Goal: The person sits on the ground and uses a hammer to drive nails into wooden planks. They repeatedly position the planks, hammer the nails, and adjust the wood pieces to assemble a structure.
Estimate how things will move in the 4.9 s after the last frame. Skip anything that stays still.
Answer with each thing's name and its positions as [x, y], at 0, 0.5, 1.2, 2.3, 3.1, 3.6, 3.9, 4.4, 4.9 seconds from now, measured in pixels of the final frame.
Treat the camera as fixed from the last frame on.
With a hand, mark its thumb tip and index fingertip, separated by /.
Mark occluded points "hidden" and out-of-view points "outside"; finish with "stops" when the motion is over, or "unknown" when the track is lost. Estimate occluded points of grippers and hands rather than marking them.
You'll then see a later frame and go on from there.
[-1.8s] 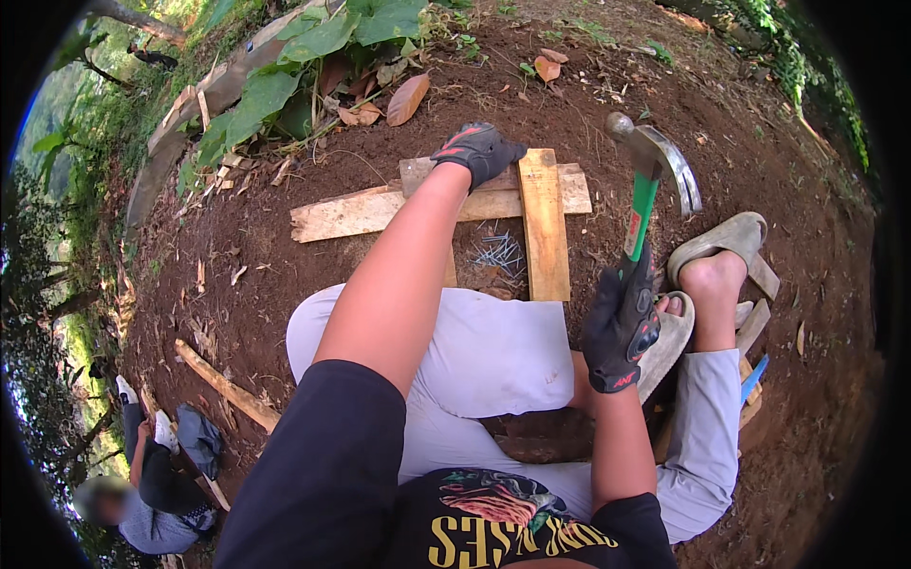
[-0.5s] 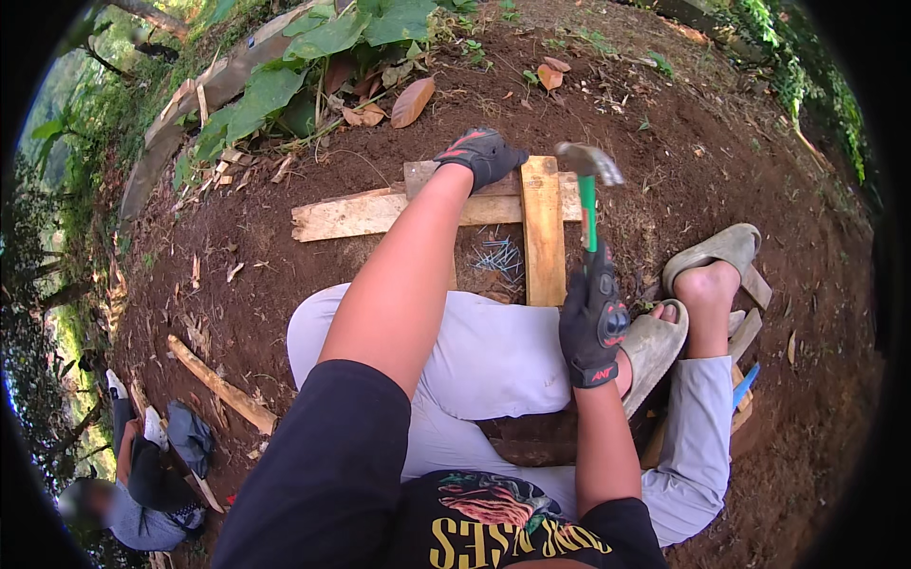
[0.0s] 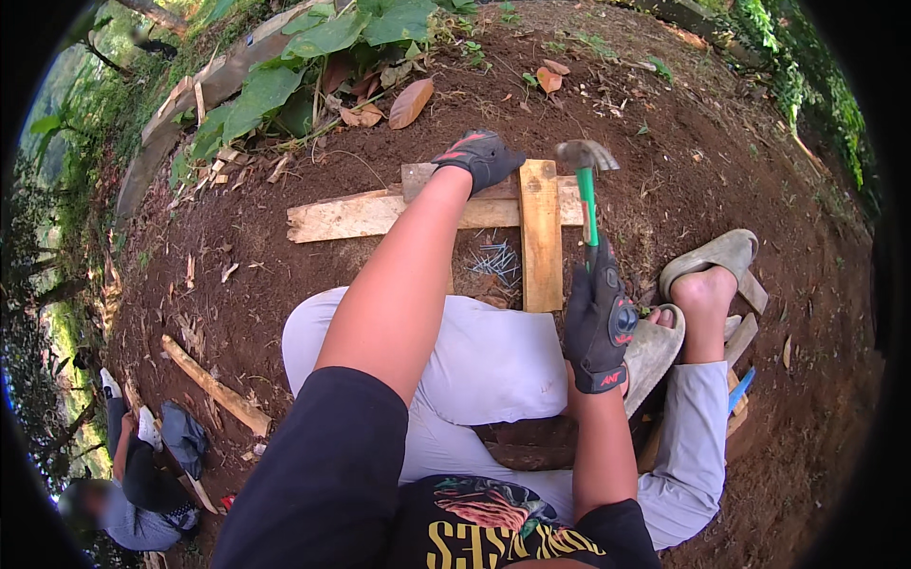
claw hammer with green handle: [588, 206] [636, 198] [611, 210] [651, 272] [657, 275] [635, 278] [631, 275] [626, 272] [623, 263]
U-shaped frame of three nailed planks: [510, 213] [511, 218] [510, 215] [503, 221] [511, 215] [498, 208] [502, 181] [407, 181] [437, 172]
left hand: [523, 158]/[504, 160] [521, 162]/[499, 163] [508, 148]/[488, 157] [555, 155]/[514, 168] [560, 140]/[522, 162] [562, 119]/[514, 135] [512, 48]/[494, 56] [331, 35]/[392, 23] [414, 39]/[474, 42]
right hand: [581, 272]/[599, 239] [604, 260]/[630, 232] [589, 280]/[614, 246] [637, 323]/[652, 301] [642, 335]/[662, 315] [628, 336]/[643, 318] [628, 333]/[640, 318] [623, 328]/[634, 314] [603, 316]/[600, 317]

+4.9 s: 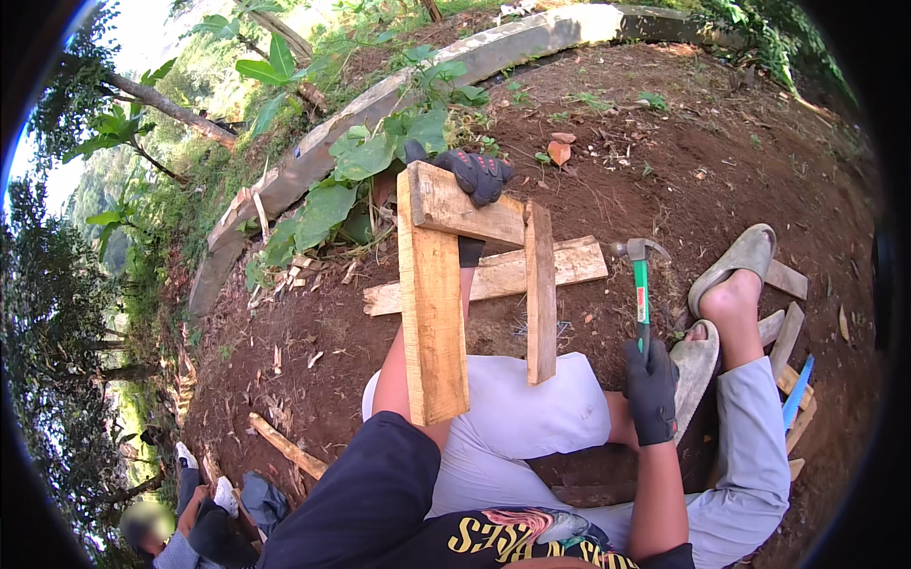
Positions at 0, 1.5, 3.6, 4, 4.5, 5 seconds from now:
claw hammer with green handle: [642, 294] [633, 342] [622, 288] [623, 285] [640, 271] [634, 276]
U-shaped frame of three nailed planks: [470, 256] [588, 278] [590, 284] [587, 280] [581, 280] [564, 285]
left hand: [428, 156]/[472, 147] [536, 218]/[556, 209] [562, 199]/[567, 207] [561, 205]/[570, 197] [555, 208]/[563, 200] [488, 202]/[465, 206]
right hand: [633, 345]/[633, 347] [614, 354]/[616, 367] [623, 332]/[629, 337] [626, 332]/[632, 333] [625, 327]/[633, 325] [618, 330]/[622, 332]

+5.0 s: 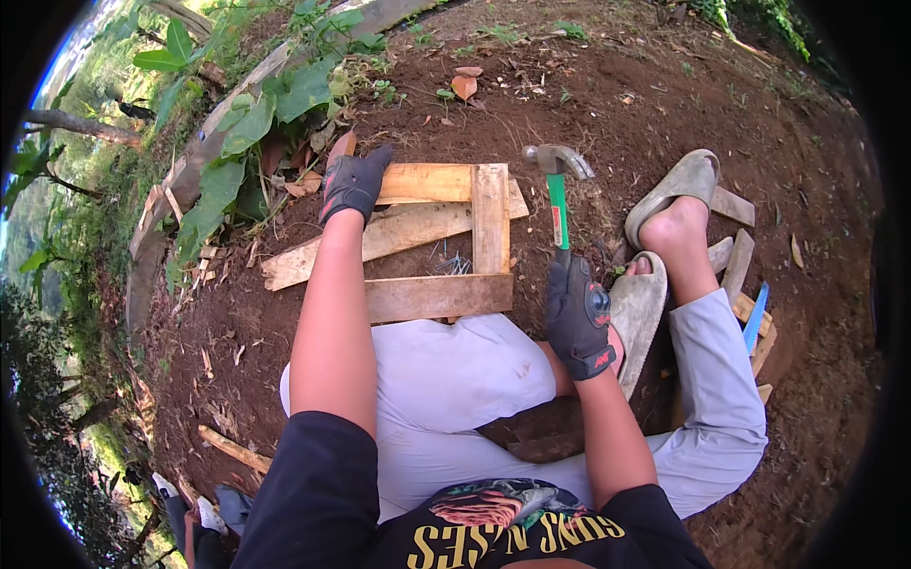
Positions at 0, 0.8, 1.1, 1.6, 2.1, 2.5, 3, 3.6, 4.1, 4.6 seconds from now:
claw hammer with green handle: [559, 211] [536, 215] [534, 215] [576, 180] [533, 222] [539, 222] [536, 218] [597, 158] [715, 210] [730, 286]
U-shaped frame of three nailed planks: [481, 228] [499, 228] [498, 230] [493, 228] [502, 226] [502, 227] [498, 229] [496, 226] [501, 224] [507, 224]
left hand: [382, 149]/[359, 159] [378, 170]/[374, 191] [381, 171]/[377, 190] [380, 174]/[375, 194] [386, 166]/[377, 183] [388, 163]/[379, 179] [383, 164]/[376, 177] [382, 169]/[378, 180] [397, 156]/[397, 165] [438, 130]/[416, 146]
right hand: [549, 272]/[553, 273] [561, 263]/[567, 255] [563, 260]/[569, 257] [561, 257]/[570, 243] [554, 266]/[560, 262] [561, 265]/[568, 265] [549, 264]/[559, 270] [585, 230]/[585, 227] [720, 285]/[719, 277] [746, 314]/[755, 314]

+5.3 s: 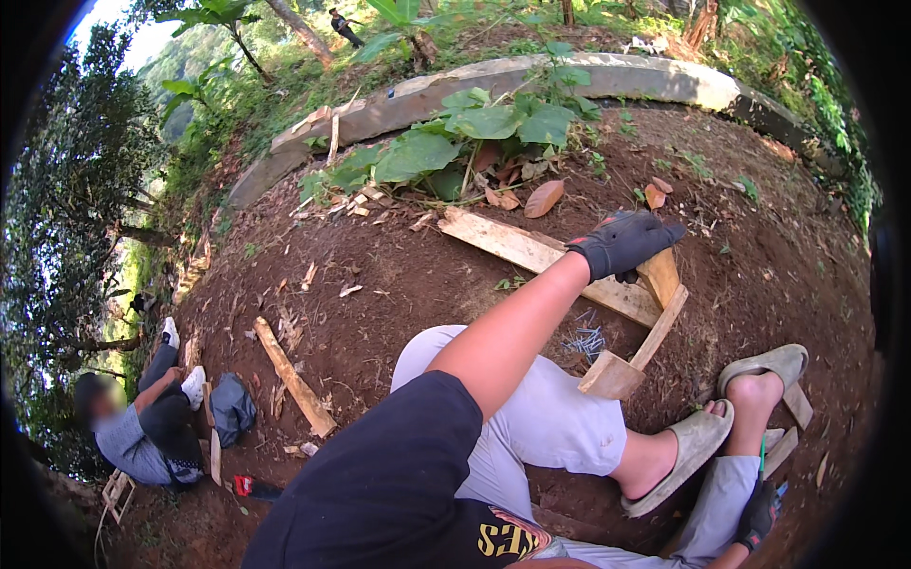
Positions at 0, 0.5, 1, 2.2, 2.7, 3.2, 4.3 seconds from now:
U-shaped frame of three nailed planks: [652, 327] [658, 331] [662, 330] [695, 324] [642, 320] [624, 359] [623, 360]
left hand: [683, 233]/[658, 244] [682, 231]/[686, 256] [672, 225]/[676, 257] [694, 260]/[680, 238] [610, 198]/[602, 194] [660, 230]/[645, 230] [664, 262]/[647, 252]
right hand: [765, 489]/[769, 492] [762, 484]/[767, 488] [763, 488]/[765, 492] [758, 484]/[760, 490] [755, 487]/[758, 494] [757, 486]/[761, 489] [718, 363]/[719, 355]

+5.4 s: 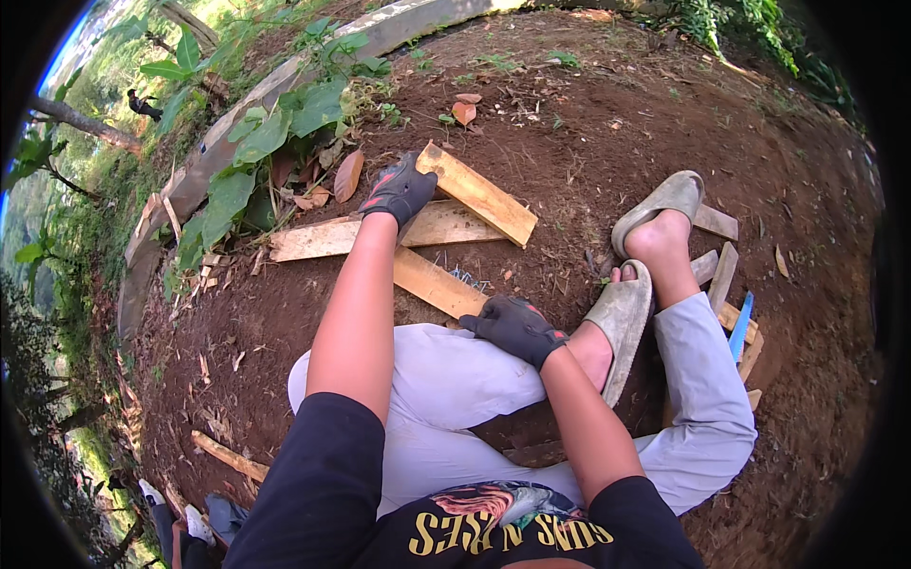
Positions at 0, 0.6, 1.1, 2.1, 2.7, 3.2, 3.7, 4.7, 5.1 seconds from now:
short grey-brown plank: [722, 276] [722, 276] [722, 276] [717, 269] [753, 245] [468, 269] [463, 272] [488, 224] [466, 256]
left hand: [429, 175]/[413, 154] [434, 179]/[407, 167] [431, 187]/[400, 170] [425, 163]/[389, 157] [425, 144]/[392, 143] [478, 237]/[459, 236] [461, 262]/[445, 261] [494, 204]/[505, 231] [485, 272]/[449, 244]
right hand: [463, 321]/[488, 323] [461, 327]/[467, 320] [754, 343]/[757, 343] [704, 303]/[716, 302] [731, 292]/[735, 266] [532, 259]/[503, 225] [527, 258]/[531, 249] [535, 228]/[525, 239] [519, 248]/[530, 233]

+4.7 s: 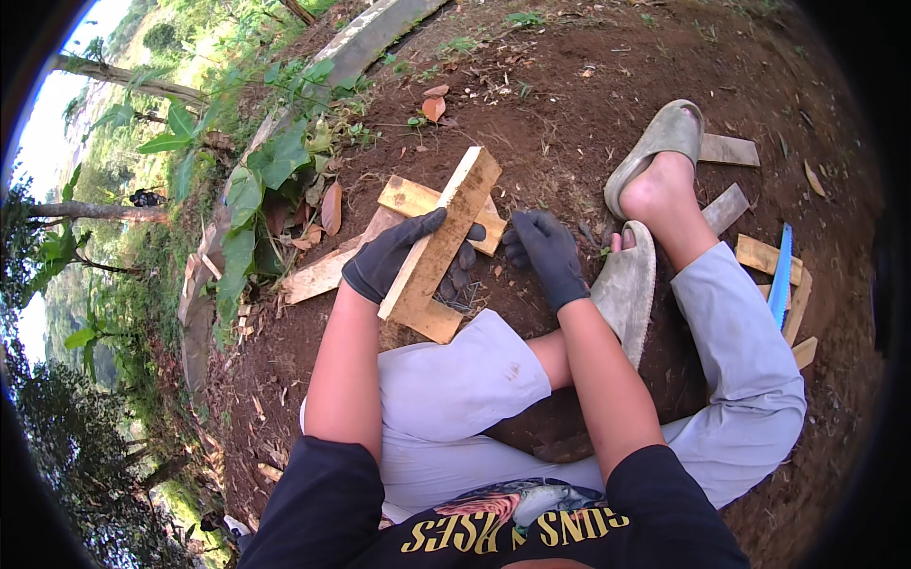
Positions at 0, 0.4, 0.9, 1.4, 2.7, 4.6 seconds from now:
short grey-brown plank: [440, 235] [448, 263] [440, 261] stops
left hand: [442, 211]/[475, 230] [474, 274]/[439, 251] [471, 274]/[436, 249] [463, 273]/[430, 249] [468, 279]/[424, 255] [469, 280]/[435, 257]
right hand: [518, 215]/[513, 227] [510, 238]/[522, 218] [480, 253]/[497, 210] [467, 251]/[487, 216] [494, 232]/[497, 201] [481, 219]/[496, 208]

